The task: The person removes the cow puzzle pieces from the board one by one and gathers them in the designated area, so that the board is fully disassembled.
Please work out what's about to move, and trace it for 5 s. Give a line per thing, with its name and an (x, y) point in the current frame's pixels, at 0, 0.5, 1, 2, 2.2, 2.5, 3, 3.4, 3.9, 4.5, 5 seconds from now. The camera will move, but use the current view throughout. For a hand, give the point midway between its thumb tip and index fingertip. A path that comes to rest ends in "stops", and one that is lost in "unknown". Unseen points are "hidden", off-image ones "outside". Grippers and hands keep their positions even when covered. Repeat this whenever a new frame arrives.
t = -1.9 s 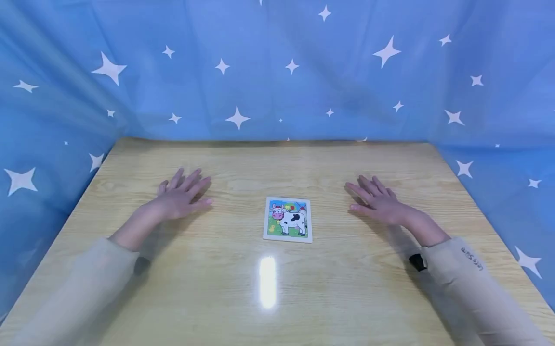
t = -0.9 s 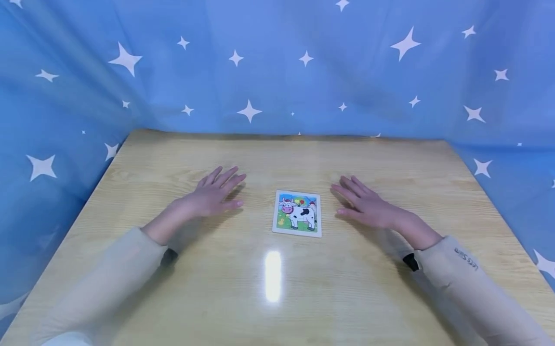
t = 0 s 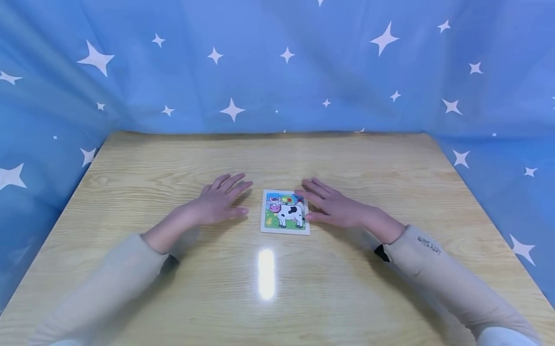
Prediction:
puzzle piece with cow's head and sky: (273, 199) (273, 199) (273, 199) (271, 201) (271, 201) (271, 201) (271, 201) (272, 201) (272, 201) (271, 200) (259, 198)
left hand: (256, 196) (269, 200) (274, 204) (274, 207) (274, 208) (274, 206) (273, 204) (273, 203) (275, 201) (274, 195) (261, 192)
right hand: (308, 205) (302, 209) (302, 213) (298, 214) (300, 214) (300, 213) (300, 213) (301, 213) (300, 214) stops

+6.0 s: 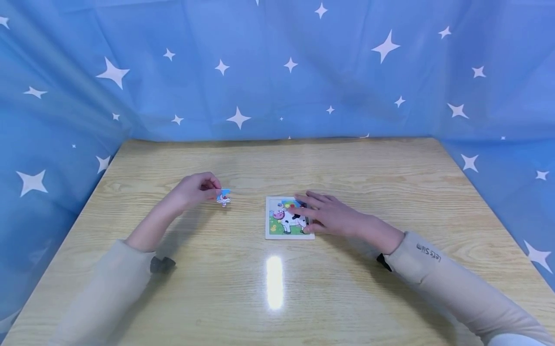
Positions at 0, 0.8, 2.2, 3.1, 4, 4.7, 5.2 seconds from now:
puzzle piece with cow's head and sky: (224, 197) (192, 202) (180, 207) stops
left hand: (225, 192) (194, 197) (182, 198) (209, 196) (245, 199) (272, 205) (279, 210)

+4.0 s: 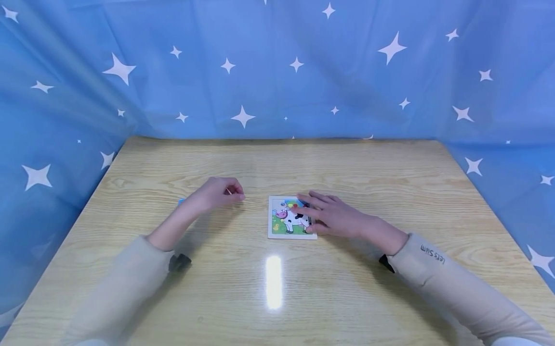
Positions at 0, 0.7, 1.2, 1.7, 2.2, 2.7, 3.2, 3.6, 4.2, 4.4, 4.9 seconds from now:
left hand: (248, 198) (276, 204) (282, 209) (284, 209) (286, 210) (287, 210) (288, 210) (290, 207) (291, 203) (290, 203) (283, 203)

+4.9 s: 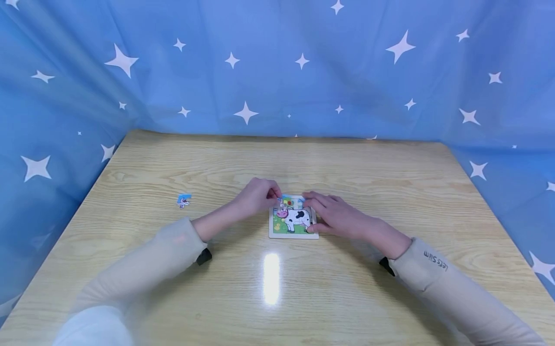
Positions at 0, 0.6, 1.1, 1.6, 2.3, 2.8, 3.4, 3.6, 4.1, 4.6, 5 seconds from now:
puzzle piece with sunflower and sky: (287, 202) (267, 200) (249, 195) (235, 194) (218, 194) (209, 195) (200, 198) stops
left hand: (285, 202) (264, 200) (247, 197) (232, 194) (215, 195) (207, 196) (198, 198) (197, 200) (199, 201) stops

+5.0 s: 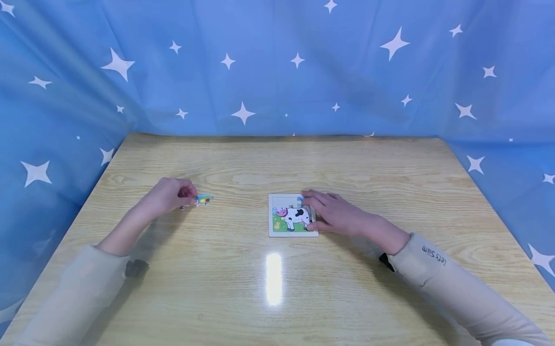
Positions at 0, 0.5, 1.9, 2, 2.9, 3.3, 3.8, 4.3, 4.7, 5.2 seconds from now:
left hand: (202, 201) (214, 197) (267, 206) (271, 206) (293, 205) (301, 208) stops

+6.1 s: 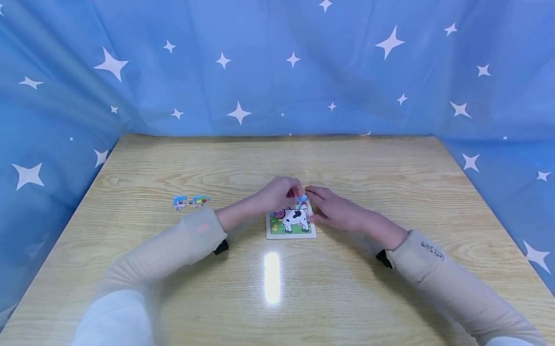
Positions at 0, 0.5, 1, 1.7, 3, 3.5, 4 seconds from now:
puzzle piece with red roof and sky: (302, 201) (297, 200) (285, 199) (264, 197) (230, 195) (221, 198) (217, 198)
left hand: (305, 201) (300, 199) (287, 194) (266, 193) (231, 191) (223, 194) (219, 195)

